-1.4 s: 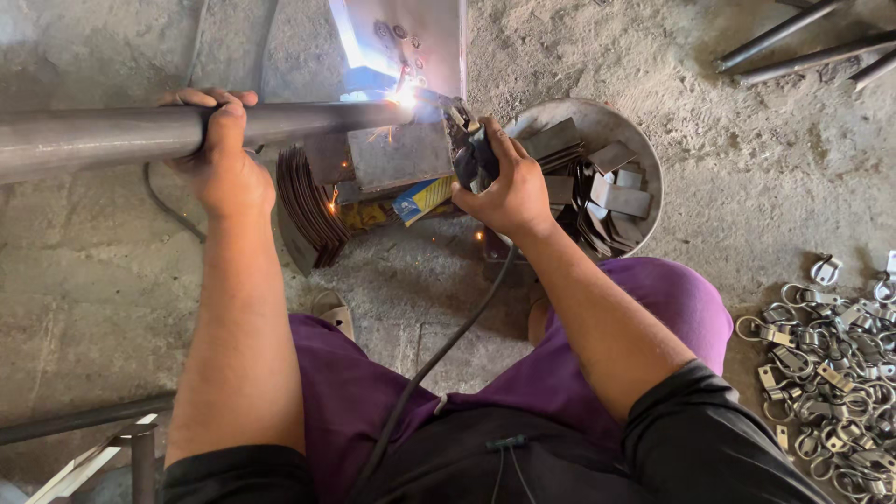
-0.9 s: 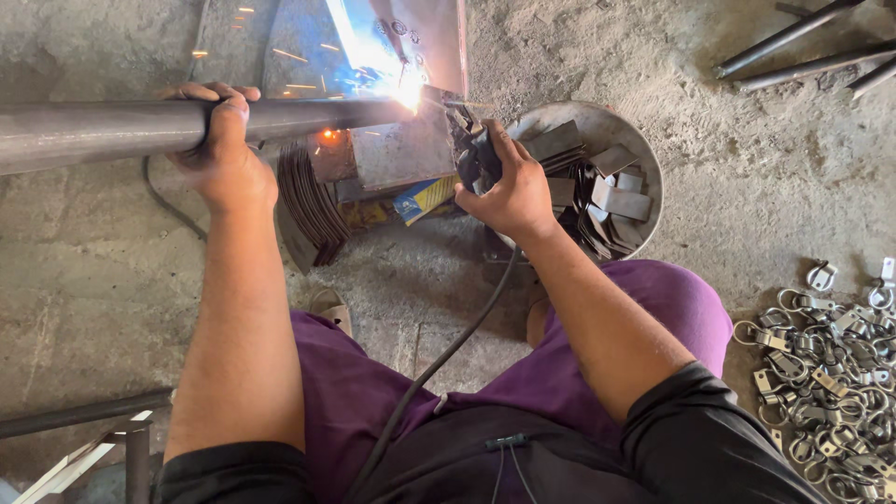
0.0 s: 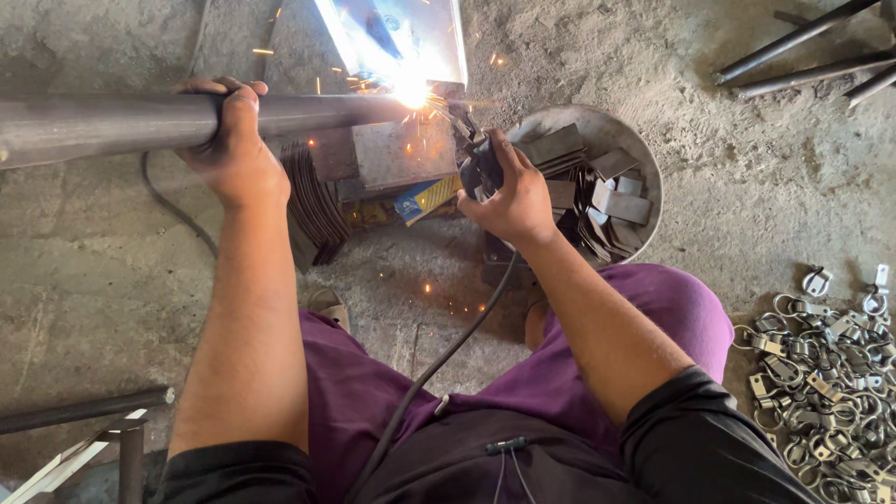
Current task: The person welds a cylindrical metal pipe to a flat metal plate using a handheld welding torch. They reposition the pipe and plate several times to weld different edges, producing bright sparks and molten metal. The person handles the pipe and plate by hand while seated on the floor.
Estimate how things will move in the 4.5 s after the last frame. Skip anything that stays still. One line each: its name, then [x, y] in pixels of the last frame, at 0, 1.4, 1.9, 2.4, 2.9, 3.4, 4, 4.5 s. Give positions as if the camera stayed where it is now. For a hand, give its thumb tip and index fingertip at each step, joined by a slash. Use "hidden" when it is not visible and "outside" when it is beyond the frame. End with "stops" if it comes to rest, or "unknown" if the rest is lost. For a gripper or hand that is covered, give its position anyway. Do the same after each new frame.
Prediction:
black welding electrode holder with cable: [480, 161] [487, 185] [486, 194] stops
metal pipe with gray plate: [343, 111] [354, 99] [374, 96] [338, 67] [334, 48] [342, 43] [345, 27] [329, 29]
left hand: [246, 95]/[213, 90] [284, 67]/[264, 70] [335, 59]/[304, 52] [367, 38]/[346, 42] [356, 18]/[330, 29] [364, 12]/[335, 24] outside [373, 12]/[339, 9]
right hand: [462, 194]/[496, 127] [460, 210]/[493, 153] [458, 222]/[492, 178] [454, 225]/[490, 181] [453, 225]/[491, 182] [449, 225]/[486, 191] [447, 229]/[485, 196] [458, 210]/[498, 179]

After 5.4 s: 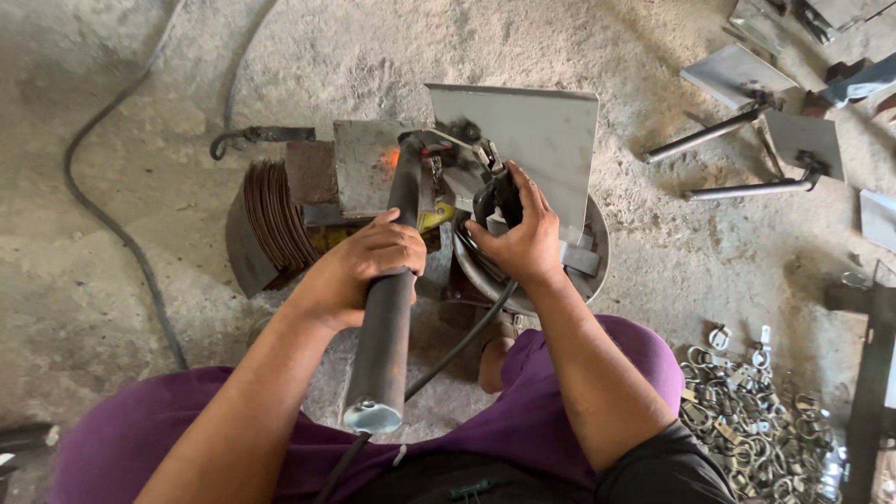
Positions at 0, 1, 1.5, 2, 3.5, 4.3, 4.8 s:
metal pipe with gray plate: [405, 196] [427, 197] stops
left hand: [412, 299]/[416, 276] [432, 320]/[443, 317] [439, 312]/[454, 313] [437, 316]/[455, 308] [438, 312]/[453, 305] [428, 313]/[445, 300] [426, 313]/[442, 300]

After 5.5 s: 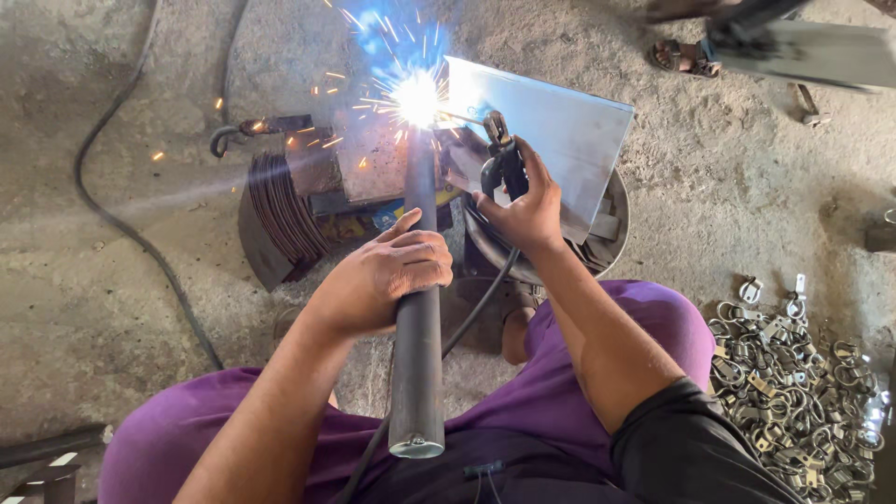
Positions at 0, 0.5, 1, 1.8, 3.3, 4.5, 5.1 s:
black welding electrode holder with cable: [505, 162] [507, 171] [506, 188] [498, 200] [493, 202] [494, 171] [497, 170]
left hand: [425, 301]/[444, 285] [427, 302]/[439, 286] [427, 298]/[439, 282] [433, 303]/[441, 278] [425, 302]/[434, 281] [413, 314]/[420, 309] [412, 314]/[419, 309]
right hand: [477, 194]/[515, 139] [478, 197]/[516, 148] [476, 208]/[511, 174] [468, 217]/[500, 193] [463, 222]/[494, 190] [470, 206]/[497, 161] [470, 205]/[501, 154]

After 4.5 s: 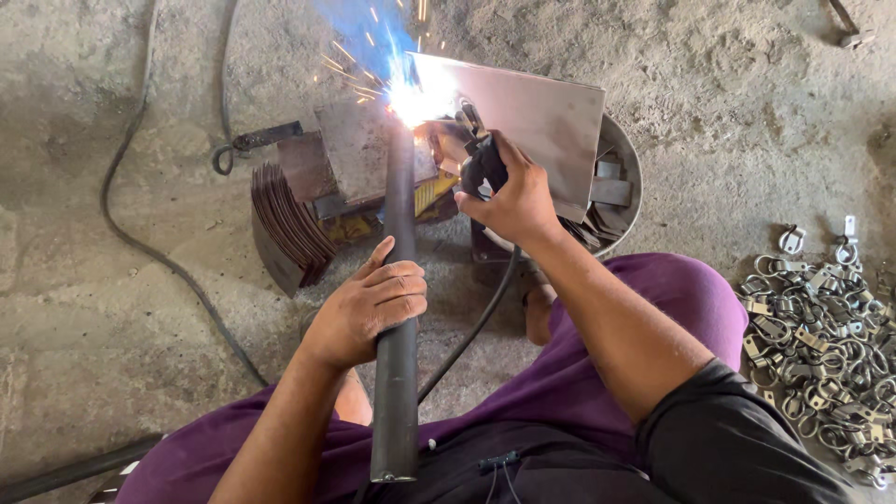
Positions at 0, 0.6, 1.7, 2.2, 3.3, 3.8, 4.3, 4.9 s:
black welding electrode holder with cable: [480, 154] [482, 153] [476, 156] [594, 121] [785, 247] [650, 170] [544, 105] [572, 92]
metal pipe with gray plate: [400, 179] [399, 182] [396, 184] [394, 192] [782, 71] stops
metal pipe with cream plate: hidden hidden [60, 352] [60, 352] [60, 352] [60, 352] [60, 352] [81, 342]
left hand: [413, 315]/[418, 309] [411, 315]/[416, 310] [408, 318]/[412, 309] [415, 303]/[411, 285] [453, 224]/[442, 182] [223, 303]/[199, 297] [241, 444]/[238, 447] [87, 409]/[11, 419]
right hand: [461, 194]/[483, 142] [460, 194]/[486, 135] [456, 198]/[476, 146] [585, 127]/[592, 99] [870, 231]/[818, 225] [686, 122]/[655, 147] [525, 48]/[499, 68] [515, 62]/[487, 83]

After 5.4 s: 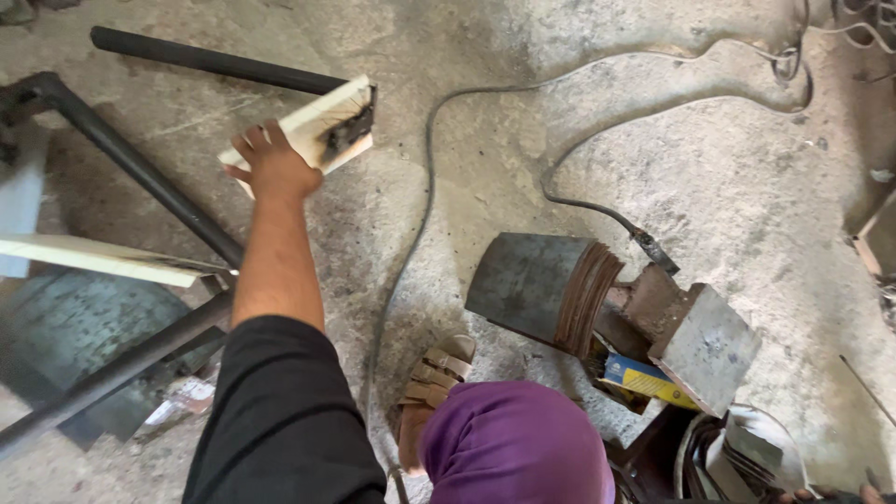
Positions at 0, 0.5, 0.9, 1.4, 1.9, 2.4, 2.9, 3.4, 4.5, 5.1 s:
black welding electrode holder with cable: [833, 498] outside outside outside [746, 471] [712, 404] [706, 400] [700, 396] [693, 391] [683, 388]
metal pipe with cream plate: [319, 109] [354, 153] [335, 178] [614, 199] [622, 259] [592, 263] [594, 261] [591, 254] stops
left hand: [318, 170]/[266, 116] [310, 129]/[233, 150] [406, 122]/[381, 100] [854, 137]/[843, 116] [744, 256]/[726, 236] [693, 242]/[673, 215] [690, 243]/[673, 204] [687, 240]/[664, 200] [705, 248]/[687, 201] [711, 250]/[703, 225]
right hand: [817, 436]/[776, 421] [824, 452]/[779, 446] outside outside [688, 483]/[770, 473] [663, 411]/[751, 392] [662, 412]/[738, 393] [662, 409]/[733, 390] [645, 402]/[727, 385] [633, 398]/[704, 383]

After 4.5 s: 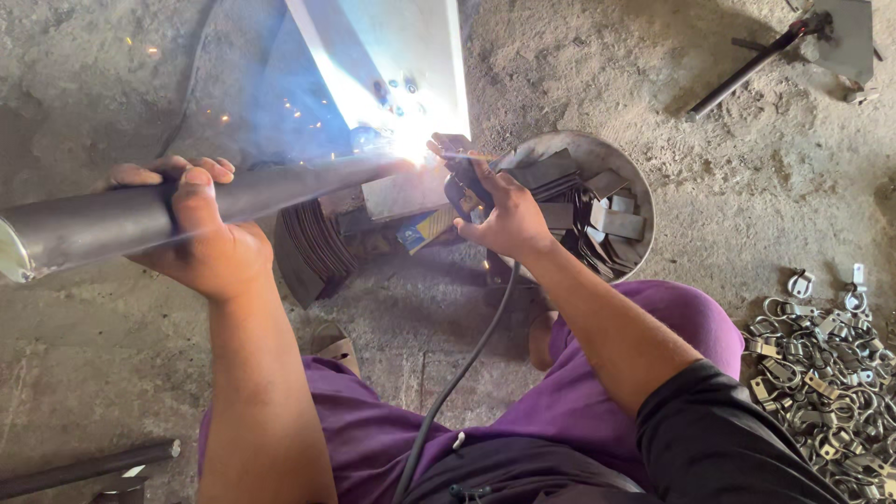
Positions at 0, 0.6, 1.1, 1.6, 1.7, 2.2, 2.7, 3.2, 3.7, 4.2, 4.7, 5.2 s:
black welding electrode holder with cable: [466, 179] [466, 183] [467, 190] [480, 185] [465, 205] [471, 199] [465, 216] [478, 207] [462, 228] [459, 224] [467, 221] [467, 222]
metal pipe with cream plate: [343, 174] [335, 175] [342, 169] [337, 168] [329, 173] [321, 172] [325, 170] [328, 172] [327, 168] [325, 162] [298, 171] [298, 166]
left hand: [192, 180]/[123, 182] [191, 179]/[154, 178] [187, 170]/[146, 175] [191, 168]/[146, 170] [191, 169]/[143, 170] [206, 169]/[158, 163] [211, 168]/[161, 161] [205, 158]/[160, 161] [170, 159]/[130, 161] [137, 168]/[112, 172] [125, 171]/[78, 159] [110, 174]/[85, 166]
right hand: [459, 225]/[473, 147] [457, 229]/[465, 165] [458, 233]/[473, 162] [456, 219]/[497, 162] [456, 235]/[471, 171] [455, 228]/[483, 161] [458, 249]/[472, 188] [460, 244]/[486, 199] [468, 254]/[458, 206] [468, 248]/[460, 202] [454, 233]/[472, 185] [460, 232]/[460, 191]

